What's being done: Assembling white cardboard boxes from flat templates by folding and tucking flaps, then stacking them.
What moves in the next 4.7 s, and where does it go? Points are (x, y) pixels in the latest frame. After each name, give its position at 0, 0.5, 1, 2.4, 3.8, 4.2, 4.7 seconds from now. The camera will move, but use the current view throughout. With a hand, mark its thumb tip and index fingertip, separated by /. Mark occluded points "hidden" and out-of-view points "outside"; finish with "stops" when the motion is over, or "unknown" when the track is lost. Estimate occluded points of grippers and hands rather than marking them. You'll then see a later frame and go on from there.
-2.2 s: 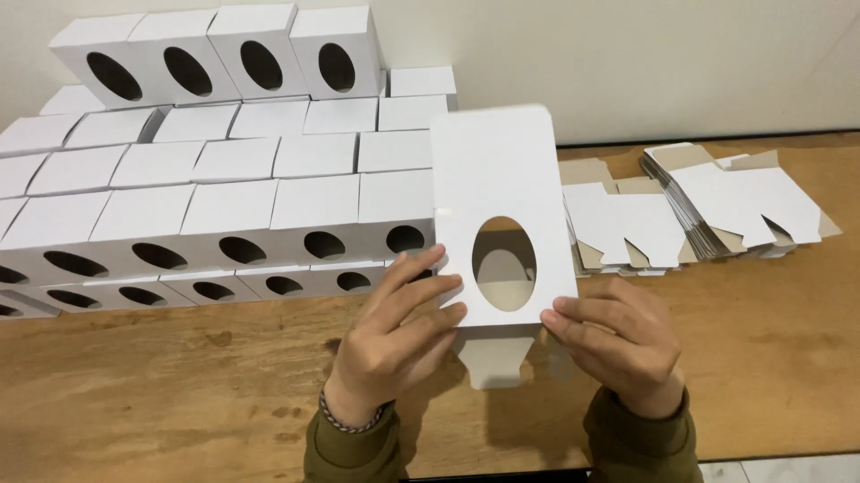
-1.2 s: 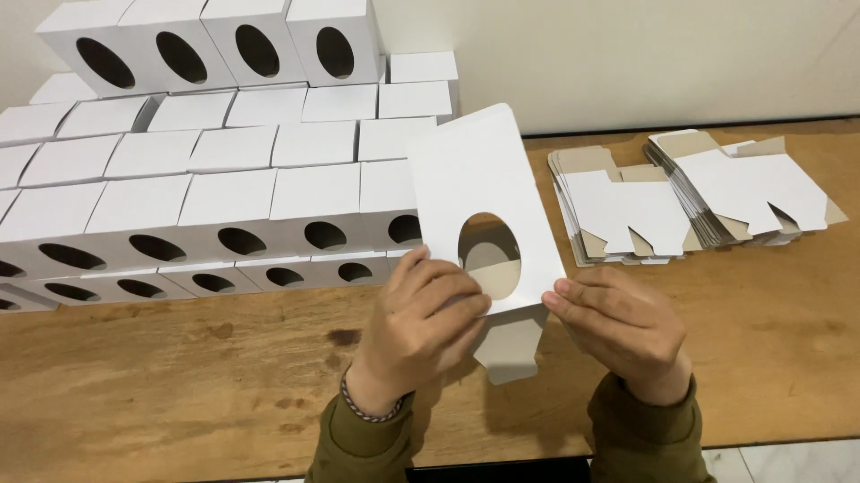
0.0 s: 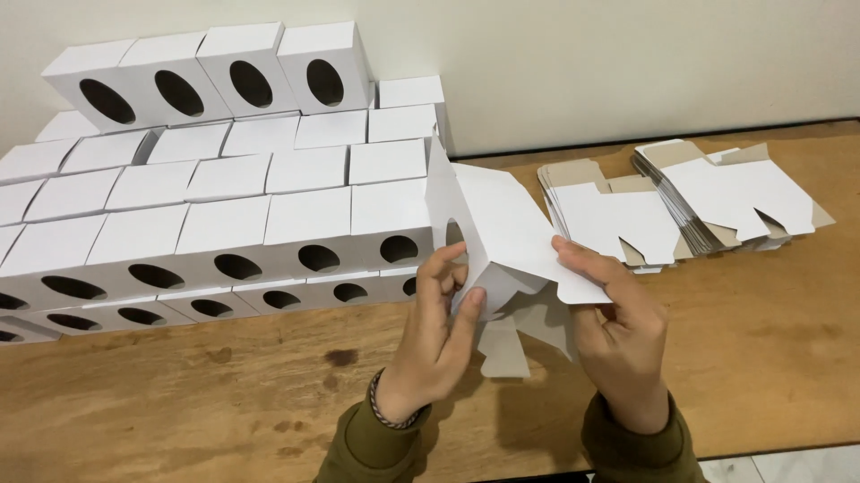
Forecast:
white cardboard box with oval window: (505, 251) (489, 266) (490, 257) (502, 243) (512, 255) (543, 239) (487, 235)
left hand: (474, 293)/(466, 244) (474, 360)/(441, 257) (501, 381)/(495, 283) (483, 299)/(482, 305) (476, 323)/(482, 300) (529, 341)/(501, 323) (466, 292)/(462, 297)
right hand: (590, 292)/(563, 254) (571, 305)/(561, 310) (550, 294)/(576, 298) (533, 304)/(535, 292) (583, 313)/(555, 304) (562, 283)/(560, 282) (519, 284)/(512, 272)

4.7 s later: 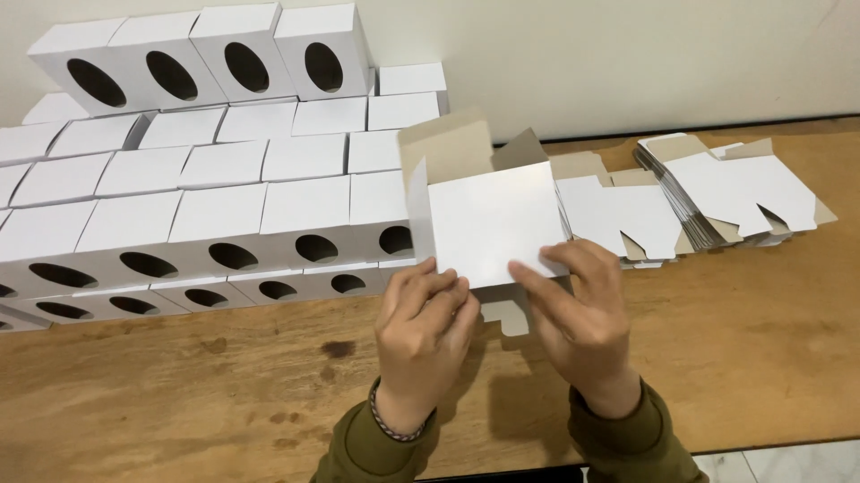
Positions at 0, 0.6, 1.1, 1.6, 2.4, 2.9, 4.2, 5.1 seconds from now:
white cardboard box with oval window: (492, 225) (500, 231) (516, 253) (503, 254) (539, 254) (536, 271) (539, 268) (522, 269)
left hand: (469, 284)/(465, 289) (455, 275)/(453, 281) (473, 285)/(473, 284) (499, 297)/(452, 235) (527, 324)/(554, 288) (566, 404)/(530, 312) (543, 317)/(491, 242) (480, 314)/(499, 277)
right hand: (523, 276)/(516, 264) (533, 299)/(572, 234) (582, 283)/(592, 251) (577, 298)/(562, 286) (587, 278)/(575, 271) (555, 258)/(548, 267) (557, 320)/(536, 313) (521, 322)/(516, 310)

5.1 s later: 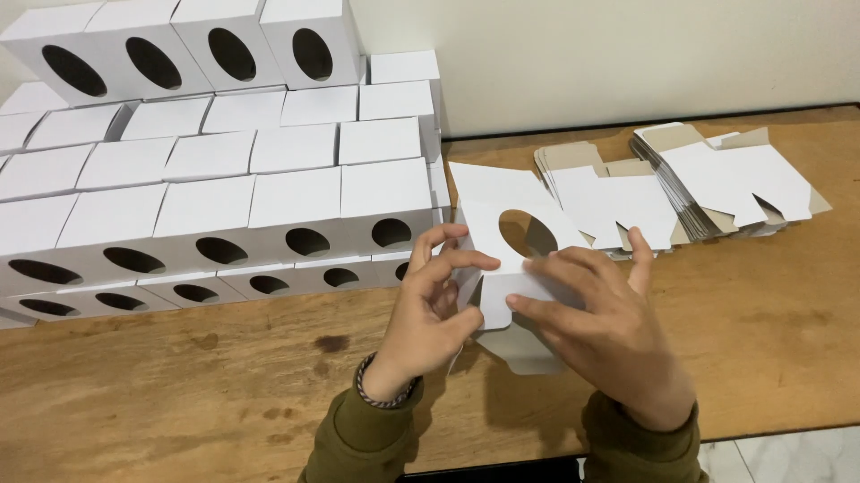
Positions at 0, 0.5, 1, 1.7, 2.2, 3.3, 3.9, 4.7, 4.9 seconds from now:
white cardboard box with oval window: (516, 262) (517, 263) (522, 225) (551, 229) (508, 248) (512, 242) (515, 246) (494, 226) (494, 226)
left hand: (473, 308)/(492, 270) (493, 288)/(491, 271) (488, 277)/(468, 271) (499, 261)/(484, 236) (489, 274)/(457, 216) (492, 281)/(463, 207) (506, 293)/(485, 217) (473, 275)/(421, 209) (476, 270)/(422, 208)
right hand: (515, 316)/(509, 304) (556, 289)/(562, 269) (607, 269)/(618, 237) (620, 277)/(603, 237) (544, 282)/(532, 284) (549, 270)/(531, 262) (564, 244)/(572, 220) (541, 280)/(561, 244) (544, 266)/(536, 255)

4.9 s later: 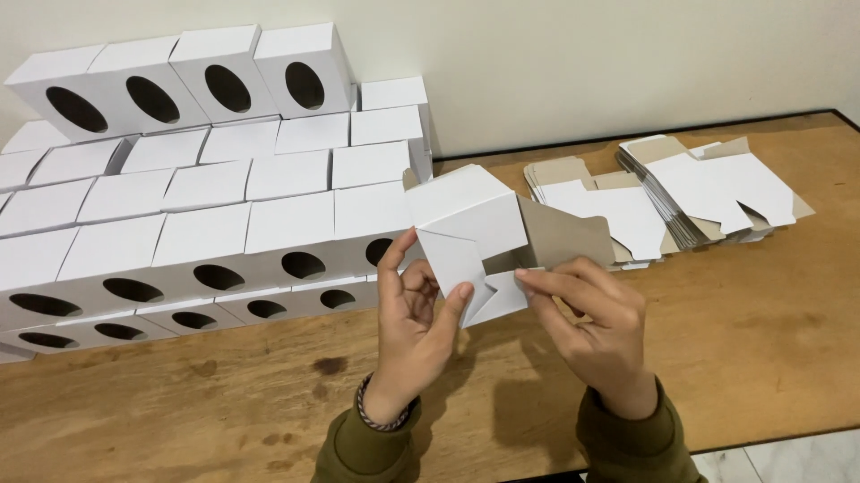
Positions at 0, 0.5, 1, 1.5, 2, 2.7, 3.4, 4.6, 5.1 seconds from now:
white cardboard box with oval window: (480, 246) (482, 244) (460, 241) (522, 214) (450, 241) (489, 261) stops
left hand: (464, 289)/(411, 230) (465, 297)/(401, 230) (466, 292)/(364, 247) (474, 320)/(472, 283) (432, 277)/(419, 243) (486, 311)/(467, 281) (478, 296)/(464, 266) (465, 291)/(455, 259) (474, 295)/(460, 261)
right hand: (530, 282)/(521, 272) (524, 282)/(532, 271) (472, 335)/(517, 254) (509, 288)/(582, 235) (596, 326)/(579, 317) (511, 324)/(548, 288) (505, 297)/(532, 283) (514, 298)/(551, 236) (506, 299)/(515, 261)

